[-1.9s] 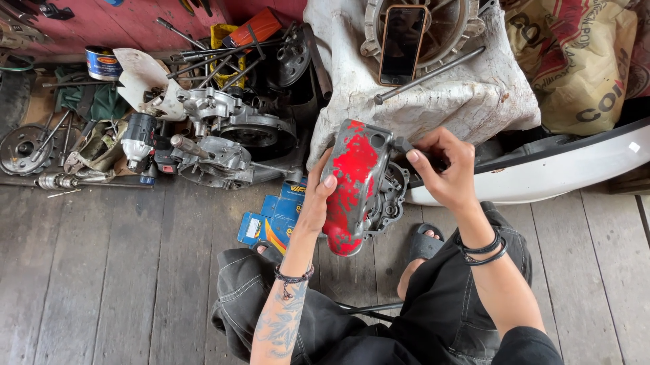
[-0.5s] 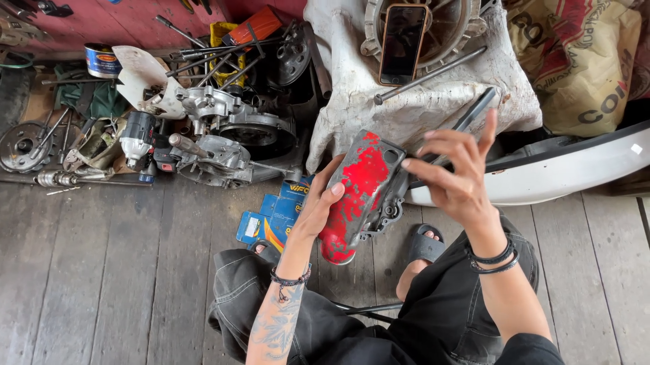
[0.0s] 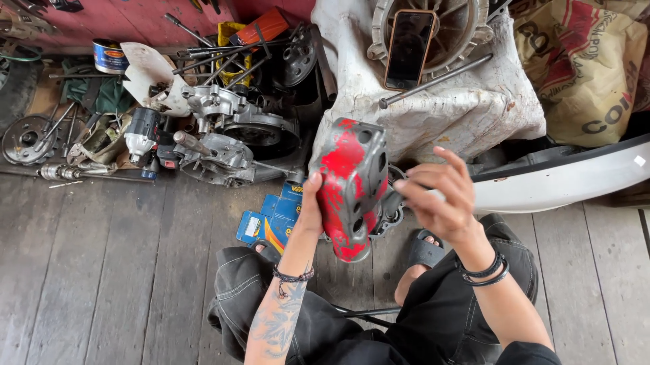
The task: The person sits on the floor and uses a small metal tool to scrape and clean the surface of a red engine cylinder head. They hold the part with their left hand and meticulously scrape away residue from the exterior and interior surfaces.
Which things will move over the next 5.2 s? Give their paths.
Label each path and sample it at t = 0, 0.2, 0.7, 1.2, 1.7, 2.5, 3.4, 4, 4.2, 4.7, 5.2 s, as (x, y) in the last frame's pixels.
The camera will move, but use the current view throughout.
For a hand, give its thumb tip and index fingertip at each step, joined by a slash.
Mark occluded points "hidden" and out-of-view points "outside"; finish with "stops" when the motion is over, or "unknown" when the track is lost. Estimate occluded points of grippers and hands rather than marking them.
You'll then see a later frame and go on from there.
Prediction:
small black wire brush: (425, 193) (421, 174) (399, 191) (399, 195) (398, 183) (408, 167) (400, 187) (402, 206) (404, 206) (414, 171) (403, 179)
left hand: (337, 160)/(343, 158) (305, 142)/(339, 148) (313, 142)/(346, 153) (312, 134)/(340, 149) (313, 134)/(335, 149) (308, 139)/(337, 146) (317, 130)/(349, 148) (312, 144)/(348, 157) (309, 143)/(347, 157) (319, 138)/(346, 156) (331, 136)/(344, 152)
right hand: (403, 198)/(394, 186) (408, 179)/(412, 166) (387, 186)/(388, 179) (386, 192)/(390, 192) (386, 184)/(391, 181) (396, 165)/(395, 159) (378, 187)/(382, 184) (386, 244)/(363, 172) (395, 241)/(366, 178) (409, 166)/(409, 160) (390, 174)/(397, 183)

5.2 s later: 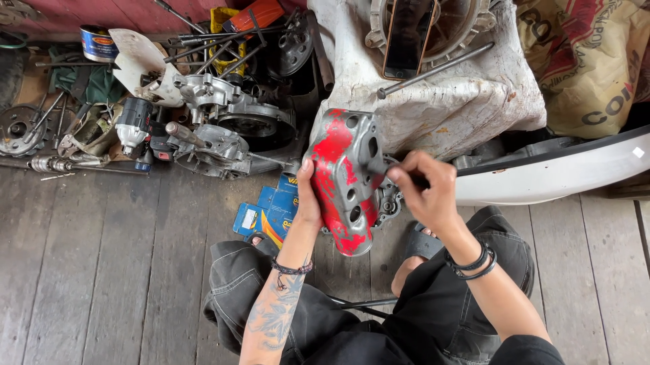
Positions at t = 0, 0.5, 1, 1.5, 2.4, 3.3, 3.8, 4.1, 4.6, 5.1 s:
red and grey metal engine part: (344, 179) (338, 178) (338, 180) (344, 182) (337, 179) (318, 166) (319, 161) (327, 164) (338, 165) (342, 163)
small black wire brush: (402, 172) (401, 171) (406, 169) (398, 182) (400, 178) (384, 164) (390, 174) (387, 183) (387, 173) (386, 179)
left hand: (328, 127)/(342, 144) (315, 133)/(333, 144) (300, 145)/(333, 150) (319, 144)/(349, 152) (312, 137)/(330, 145) (259, 137)/(302, 137) (266, 127)/(309, 133) (285, 121)/(326, 136) (294, 130)/(336, 136) (301, 142)/(333, 141)
right hand: (390, 167)/(396, 176) (385, 168)/(395, 177) (393, 164)/(401, 175) (382, 176)/(392, 186) (387, 171)/(395, 179) (381, 167)/(386, 153) (386, 173)/(379, 169) (363, 198)/(369, 185) (367, 192)/(377, 174) (373, 177)/(375, 175)

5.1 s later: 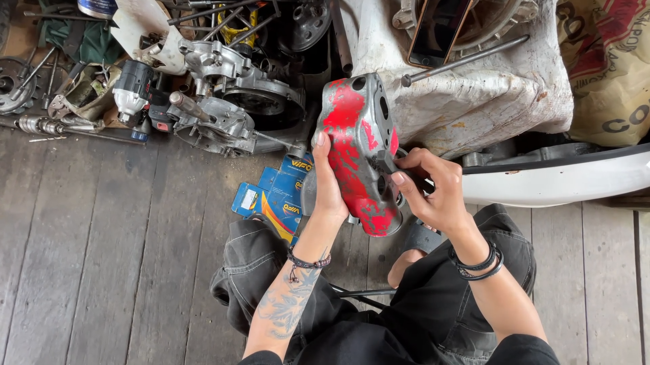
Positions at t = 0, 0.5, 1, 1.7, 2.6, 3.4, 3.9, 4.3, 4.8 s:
red and grey metal engine part: (361, 153) (375, 156) (369, 156) (372, 159) (352, 156) (349, 158) (352, 156) (361, 161) (371, 164)
small black wire brush: (408, 174) (415, 162) (409, 163) (417, 157) (408, 174) (417, 173) (421, 178) (406, 202) (412, 208)
left hand: (321, 127)/(352, 128) (367, 139)/(356, 115) (359, 138)/(342, 116) (373, 149)/(357, 114) (329, 126)/(350, 122) (310, 140)/(319, 138) (317, 124)/(331, 125) (340, 128)/(343, 130) (351, 139)/(351, 137)
right hand: (395, 171)/(397, 169) (418, 161)/(420, 159) (405, 170)/(409, 170) (413, 163)/(410, 169) (397, 175)/(403, 174) (402, 167)/(397, 163) (401, 185)/(400, 172) (386, 203)/(374, 182) (384, 204)/(377, 189)

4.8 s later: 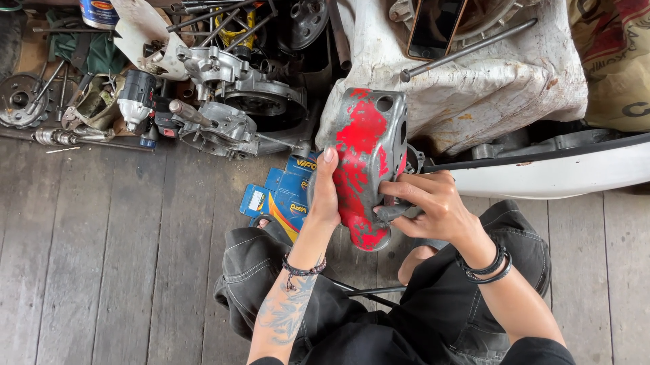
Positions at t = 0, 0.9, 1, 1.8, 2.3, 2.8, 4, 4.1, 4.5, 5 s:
red and grey metal engine part: (370, 165) (372, 168) (364, 166) (370, 167) (367, 168) (368, 167) (357, 169) (355, 169) (357, 168) (357, 156)
small black wire brush: (412, 210) (412, 218) (409, 217) (422, 225) (417, 224) (409, 217) (436, 218) (436, 218) (438, 219) (422, 216)
left hand: (346, 142)/(348, 138) (349, 140)/(358, 138) (342, 135)/(349, 133) (341, 156)/(346, 144) (335, 143)/(354, 140) (344, 140)/(343, 138) (298, 132)/(347, 135) (298, 131)/(347, 134) (303, 130)/(348, 134) (334, 160)/(328, 120)
right hand: (384, 206)/(376, 191) (385, 211)/(374, 194) (382, 209)/(369, 186) (377, 209)/(376, 203) (382, 207)/(377, 200) (380, 208)/(373, 195) (399, 197)/(403, 196) (401, 199)/(403, 199) (403, 201)/(403, 200) (389, 200)/(383, 186)

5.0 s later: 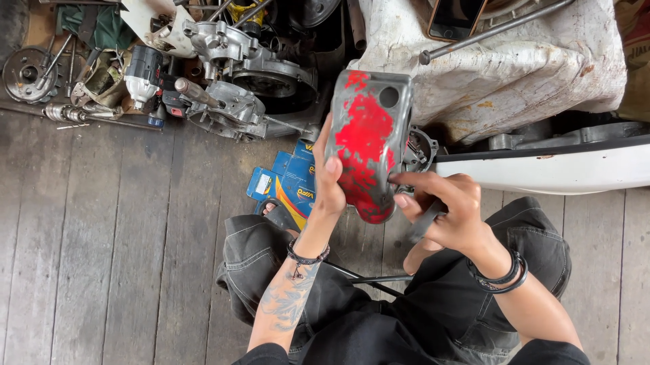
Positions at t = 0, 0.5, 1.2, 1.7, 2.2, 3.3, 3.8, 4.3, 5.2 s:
red and grey metal engine part: (369, 144) (367, 144) (344, 148) (354, 151) (363, 156) (360, 156) (353, 147) (359, 156) (361, 157)
small black wire brush: (435, 211) (439, 187) (480, 165) (474, 162) (473, 163) (427, 187) (422, 200) (441, 172) (433, 173)
left hand: (343, 148)/(339, 105) (359, 204)/(327, 105) (269, 131)/(318, 108) (280, 120)/(333, 107) (297, 126)/(343, 115) (307, 126)/(353, 128) (290, 119)/(339, 114) (292, 128)/(342, 125) (310, 142)/(347, 137)
right hand: (400, 193)/(394, 178) (408, 197)/(391, 182) (446, 159)/(440, 171) (447, 151)/(432, 161) (444, 155)/(440, 169) (380, 200)/(406, 135) (372, 229)/(385, 161) (426, 181)/(434, 121) (421, 176)/(431, 168)

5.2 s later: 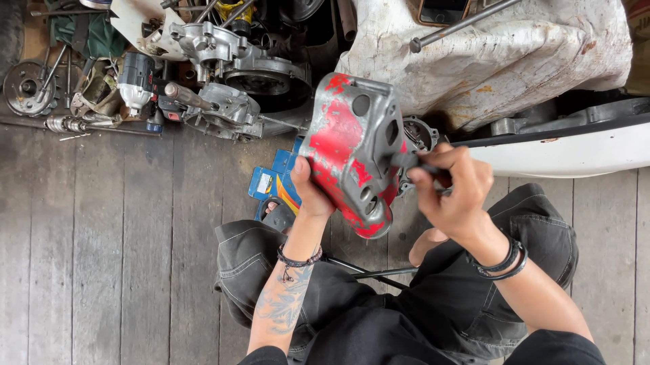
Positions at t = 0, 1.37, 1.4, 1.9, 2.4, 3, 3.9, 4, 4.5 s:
red and grey metal engine part: (353, 153) (353, 151) (356, 154) (359, 160) (360, 162) (364, 166) (350, 161) (351, 162) (355, 161)
small black wire brush: (427, 167) (425, 169) (430, 165) (424, 168) (426, 168) (440, 156) (434, 159) (436, 156) (433, 151)
left hand: (300, 141)/(340, 134) (301, 144)/(336, 128) (305, 146)/(338, 129) (320, 108)/(361, 119) (322, 112)/(362, 123) (338, 123)/(356, 131) (310, 118)/(337, 128) (308, 123)/(338, 133) (306, 118)/(348, 124)
right hand: (413, 171)/(424, 162) (408, 170)/(420, 162) (413, 166)/(425, 157) (405, 166)/(418, 161) (407, 168)/(419, 162) (422, 159)/(435, 153) (413, 153)/(423, 149) (416, 151)/(426, 146) (420, 153)/(430, 148)

